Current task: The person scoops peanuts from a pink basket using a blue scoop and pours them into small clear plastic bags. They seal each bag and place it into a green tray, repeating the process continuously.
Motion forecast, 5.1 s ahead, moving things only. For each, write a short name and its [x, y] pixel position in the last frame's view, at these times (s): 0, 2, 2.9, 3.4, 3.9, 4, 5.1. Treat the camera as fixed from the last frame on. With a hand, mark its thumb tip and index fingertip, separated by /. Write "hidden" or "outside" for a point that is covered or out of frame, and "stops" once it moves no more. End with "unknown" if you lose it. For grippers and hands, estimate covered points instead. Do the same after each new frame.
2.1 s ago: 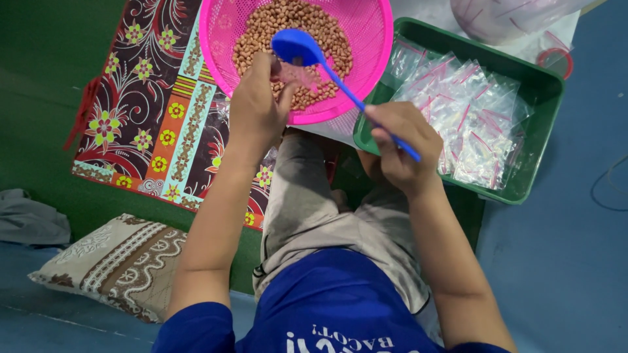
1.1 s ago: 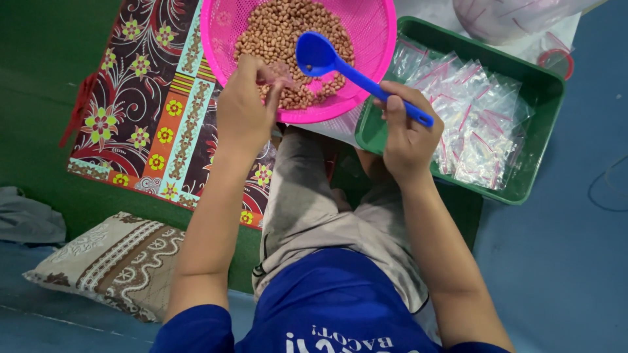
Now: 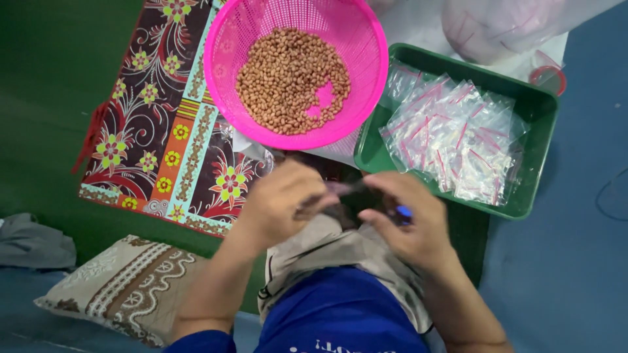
blue plastic scoop: [402, 213] [618, 56] [495, 193] [501, 201] [519, 210] [521, 217] [394, 223]
small clear zip bag: hidden hidden hidden hidden [462, 150] [462, 153] [350, 214]
left hand: [337, 197]/[326, 195] [350, 231]/[351, 221] [352, 236]/[353, 224] [354, 235]/[355, 223] [348, 236]/[351, 225] [349, 235]/[351, 227] [354, 231]/[356, 195]
right hand: [358, 211]/[369, 176] [605, 29]/[594, 53] [433, 164]/[436, 153] [441, 166]/[449, 167] [474, 148]/[477, 141] [472, 154]/[471, 141] [363, 215]/[361, 209]

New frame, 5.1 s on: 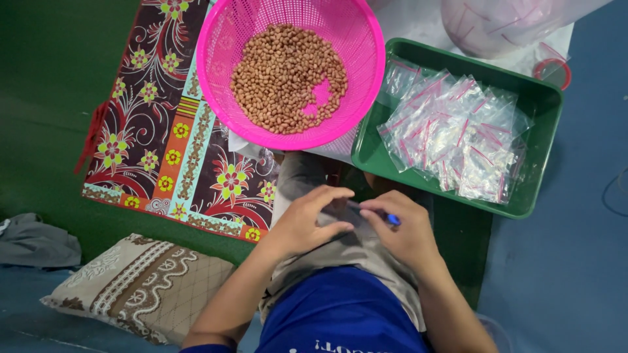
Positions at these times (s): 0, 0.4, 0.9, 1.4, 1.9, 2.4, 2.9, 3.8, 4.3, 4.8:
blue plastic scoop: [392, 220] [382, 222] [390, 215] [378, 219] [380, 211] [383, 211] [435, 163] [334, 107] [348, 82] [348, 83]
small clear zip bag: [348, 211] [351, 218] [355, 202] [355, 200] [348, 191] [357, 215] [333, 204] [245, 127] [264, 96] [268, 89]
left hand: [352, 228]/[354, 192] [347, 219]/[349, 215] [351, 219]/[348, 215] [349, 210]/[341, 207] [348, 214]/[349, 215] [352, 234]/[354, 217] [332, 210]/[332, 211] [241, 140]/[237, 139] [269, 101]/[264, 99] [273, 97]/[270, 94]
right hand: [361, 212]/[359, 206] [355, 217]/[355, 207] [348, 220]/[356, 213] [351, 216]/[352, 210] [358, 209]/[359, 209] [368, 216]/[373, 214] [548, 158]/[478, 154] [366, 107]/[354, 107] [385, 103]/[376, 92] [385, 106]/[376, 93]

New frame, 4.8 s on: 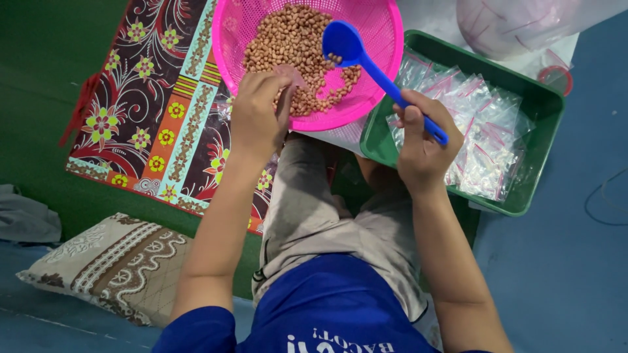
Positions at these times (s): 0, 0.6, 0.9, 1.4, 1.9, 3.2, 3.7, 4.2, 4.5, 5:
blue plastic scoop: [378, 77] [339, 87] [349, 95] [425, 215] [406, 223] [476, 215] [524, 141] [601, 21] [530, 188] [497, 182]
small clear zip bag: [289, 77] [295, 87] [295, 86] [363, 195] [361, 210] hidden hidden hidden hidden hidden
left hand: [293, 85]/[290, 82] [290, 90]/[284, 79] [292, 93]/[282, 87] [353, 199]/[345, 197] [360, 214]/[368, 199] [355, 215]/[356, 200] [325, 272]/[329, 266] [302, 279]/[312, 286] [303, 282]/[326, 273] [303, 282]/[334, 269]
right hand: [414, 105]/[404, 90] [376, 139]/[372, 121] [381, 150]/[380, 134] [375, 211]/[386, 179] [365, 214]/[364, 209] [556, 190]/[529, 178] unknown

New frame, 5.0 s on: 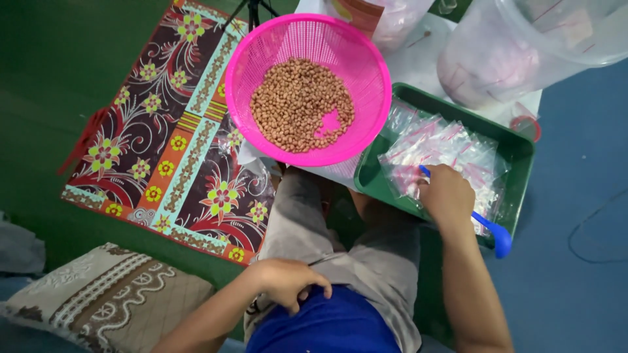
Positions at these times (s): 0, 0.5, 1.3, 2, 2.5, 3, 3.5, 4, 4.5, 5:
blue plastic scoop: [476, 217] [470, 208] [495, 194] [446, 303] outside outside [458, 348] [458, 312] [428, 296] [386, 280]
small clear zip bag: hidden hidden [458, 182] [391, 282] outside outside [406, 319] [404, 296] [381, 291] [351, 284]
left hand: [291, 313]/[322, 300] [293, 307]/[299, 308] [336, 299]/[342, 279] [371, 270]/[371, 268] [435, 224]/[422, 204] [370, 223]/[345, 223] [347, 207]/[332, 205] [119, 299]/[122, 328] [24, 246]/[26, 243] [336, 284]/[338, 259]
right hand: [425, 185]/[424, 182] [418, 177]/[420, 174] [460, 179]/[465, 175] [416, 277]/[411, 276] outside outside [428, 319]/[430, 317] [425, 290]/[425, 286] [398, 286]/[399, 283] [362, 277]/[360, 275]

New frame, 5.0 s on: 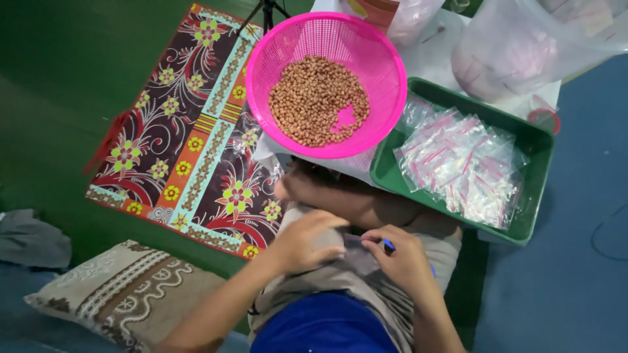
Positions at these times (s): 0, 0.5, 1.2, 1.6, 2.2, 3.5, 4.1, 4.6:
blue plastic scoop: [388, 245] [408, 252] [391, 238] [403, 231] [392, 118] [378, 109] [410, 141] [417, 264]
small clear zip bag: [355, 250] [380, 234] [364, 231] [372, 230] [352, 219] [309, 112] [326, 117] [386, 246]
left hand: [341, 248]/[342, 226] [368, 239]/[367, 238] [359, 236]/[360, 229] [355, 242]/[366, 235] [341, 224]/[340, 220] [305, 111]/[297, 110] [323, 123]/[320, 121] [379, 254]/[376, 245]
right hand: [365, 243]/[364, 241] [374, 243]/[383, 243] [373, 233]/[374, 230] [380, 236]/[382, 231] [420, 141]/[416, 127] [412, 139]/[406, 125] [466, 220]/[447, 192] [388, 259]/[389, 236]

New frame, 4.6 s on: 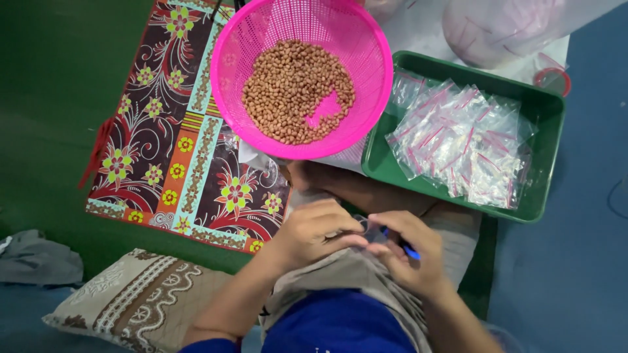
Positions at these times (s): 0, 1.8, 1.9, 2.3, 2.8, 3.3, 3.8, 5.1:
blue plastic scoop: [404, 246] hidden [587, 88] [512, 168] [486, 185] [486, 196] [489, 194] [510, 194]
left hand: [363, 241]/[360, 231] [340, 202]/[330, 188] [326, 190]/[318, 180] [319, 169]/[314, 153] [319, 167]/[311, 165] [304, 178]/[305, 170] [307, 173]/[308, 168] [303, 182]/[303, 170]

